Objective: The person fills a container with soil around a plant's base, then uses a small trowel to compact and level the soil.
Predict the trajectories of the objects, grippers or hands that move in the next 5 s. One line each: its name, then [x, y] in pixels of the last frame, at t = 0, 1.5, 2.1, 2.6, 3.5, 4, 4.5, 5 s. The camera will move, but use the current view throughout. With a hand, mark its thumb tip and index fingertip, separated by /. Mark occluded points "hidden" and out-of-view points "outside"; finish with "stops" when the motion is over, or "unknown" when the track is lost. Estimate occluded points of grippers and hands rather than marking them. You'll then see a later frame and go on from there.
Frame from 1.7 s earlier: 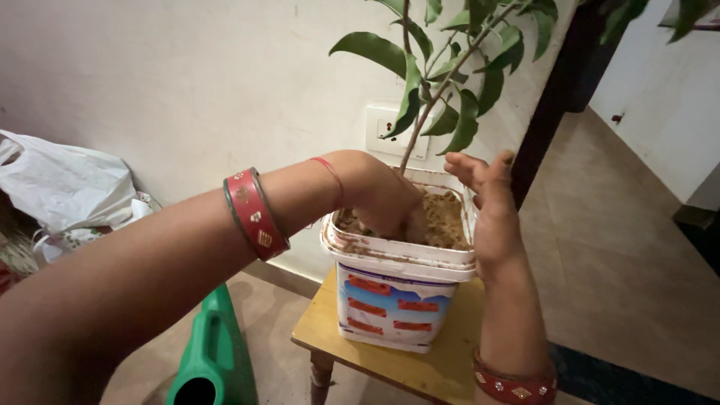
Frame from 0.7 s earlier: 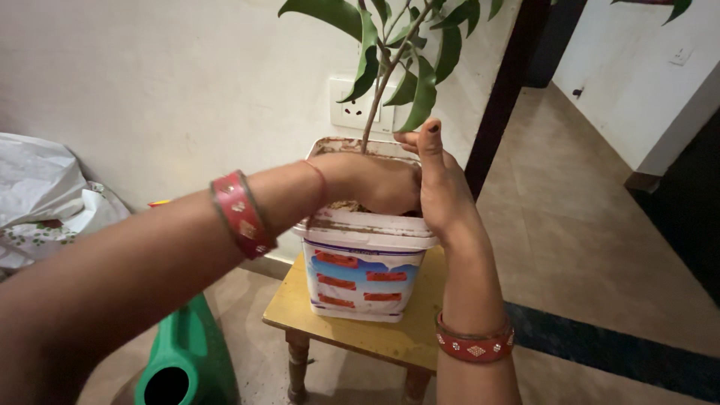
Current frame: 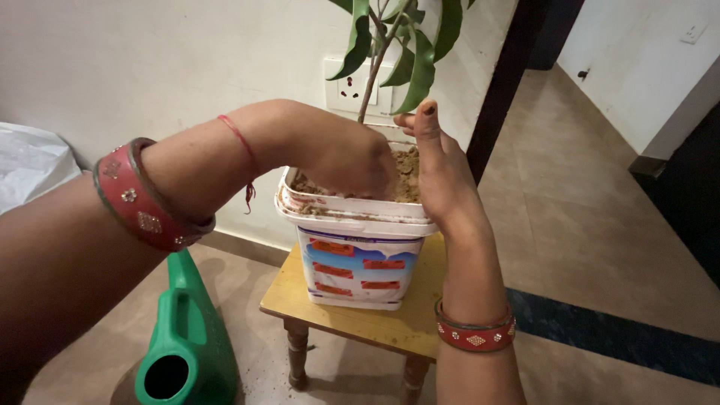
brown soil: [403, 178] [384, 167] [368, 167] [368, 169] [383, 185] [364, 181] [362, 168] [363, 169]
left hand: [377, 201]/[371, 200] [329, 193]/[349, 208] [318, 150]/[334, 161] [318, 138]/[340, 141] [392, 161]/[404, 150] [377, 194]/[392, 200] [350, 140]/[362, 147] [359, 136]/[374, 126]
right hand: [435, 107]/[399, 121] [477, 95]/[396, 112] [464, 96]/[393, 116] [458, 97]/[394, 117] [457, 93]/[395, 111] [463, 92]/[406, 105] [459, 95]/[399, 108] [458, 95]/[403, 108]

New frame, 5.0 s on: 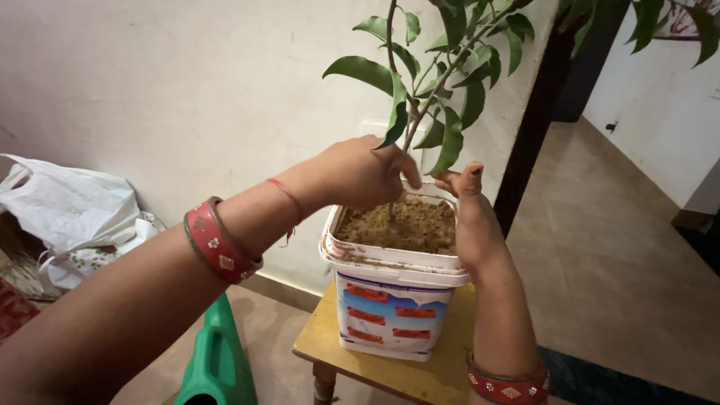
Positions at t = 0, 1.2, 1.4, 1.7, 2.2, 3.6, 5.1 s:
brown soil: [399, 225] [421, 226] [421, 226] [427, 229] [408, 241] [411, 226] [444, 232]
left hand: [397, 197]/[409, 189] [380, 232]/[383, 234] [376, 242]/[382, 254] [400, 230]/[404, 241] [438, 231]/[438, 227] [363, 228]/[361, 236] [408, 244]/[421, 249]
right hand: [481, 168]/[434, 173] [484, 169]/[432, 173] [490, 168]/[432, 172] [499, 167]/[438, 170] [521, 167]/[449, 168] [503, 168]/[436, 172] [498, 169]/[429, 174]

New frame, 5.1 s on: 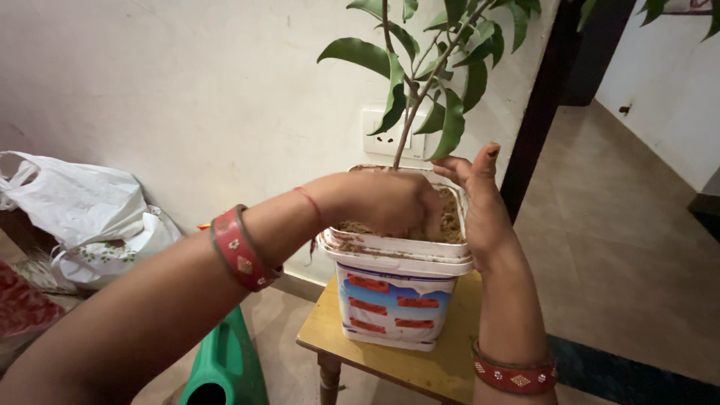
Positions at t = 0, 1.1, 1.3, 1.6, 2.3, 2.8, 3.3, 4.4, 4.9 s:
brown soil: [444, 219] [433, 210] [418, 210] [410, 214] [394, 211] [363, 209] [382, 195] [375, 214] [377, 217]
left hand: [408, 233]/[422, 238] [396, 246]/[420, 253] [371, 215]/[383, 227] [374, 201]/[370, 203] [352, 184]/[367, 187] [335, 156]/[350, 139] [315, 144]/[351, 144] [314, 147]/[344, 144] [314, 146]/[344, 145]
right hand: [501, 152]/[430, 160] [521, 152]/[437, 157] [522, 152]/[438, 158] [516, 151]/[436, 158] [444, 159]/[420, 172] [380, 213]/[371, 201] [359, 229]/[348, 234] [372, 194]/[405, 245] [375, 187]/[412, 234]

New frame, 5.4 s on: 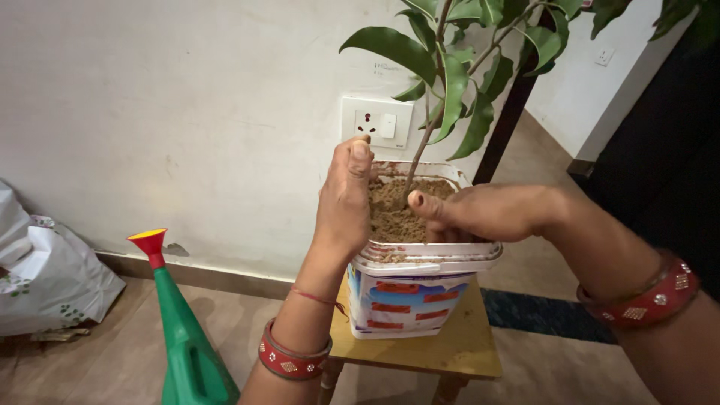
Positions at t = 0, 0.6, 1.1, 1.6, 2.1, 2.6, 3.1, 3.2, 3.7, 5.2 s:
brown soil: [397, 216] [403, 220] [390, 211] [381, 212] [407, 220] [428, 216] [442, 199] [439, 199] [424, 190] [404, 212]
left hand: [357, 145]/[368, 140] [358, 143]/[368, 141] [352, 146]/[362, 139] [344, 148]/[356, 134] [339, 144]/[356, 135] [371, 215]/[386, 217] [473, 233]/[470, 257] [475, 225]/[477, 256] [509, 194]/[491, 233] [367, 188]/[365, 189]
right hand: [413, 201]/[439, 258] [430, 175]/[387, 204] [430, 174]/[381, 172] [397, 165]/[354, 178] [443, 152]/[394, 150] [538, 180]/[455, 174] [578, 168]/[453, 157] [585, 166]/[454, 155] [614, 156]/[463, 147] [509, 171]/[449, 165]

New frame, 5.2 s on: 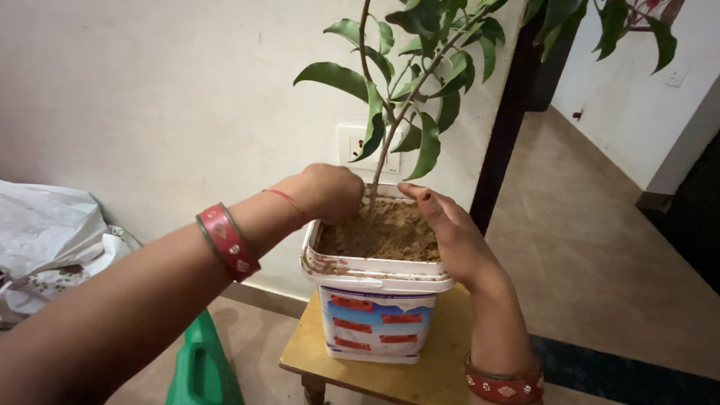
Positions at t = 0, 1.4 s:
left hand: [340, 208]/[341, 209] [382, 211]/[396, 206]
right hand: [426, 192]/[401, 188] [416, 208]/[414, 190]

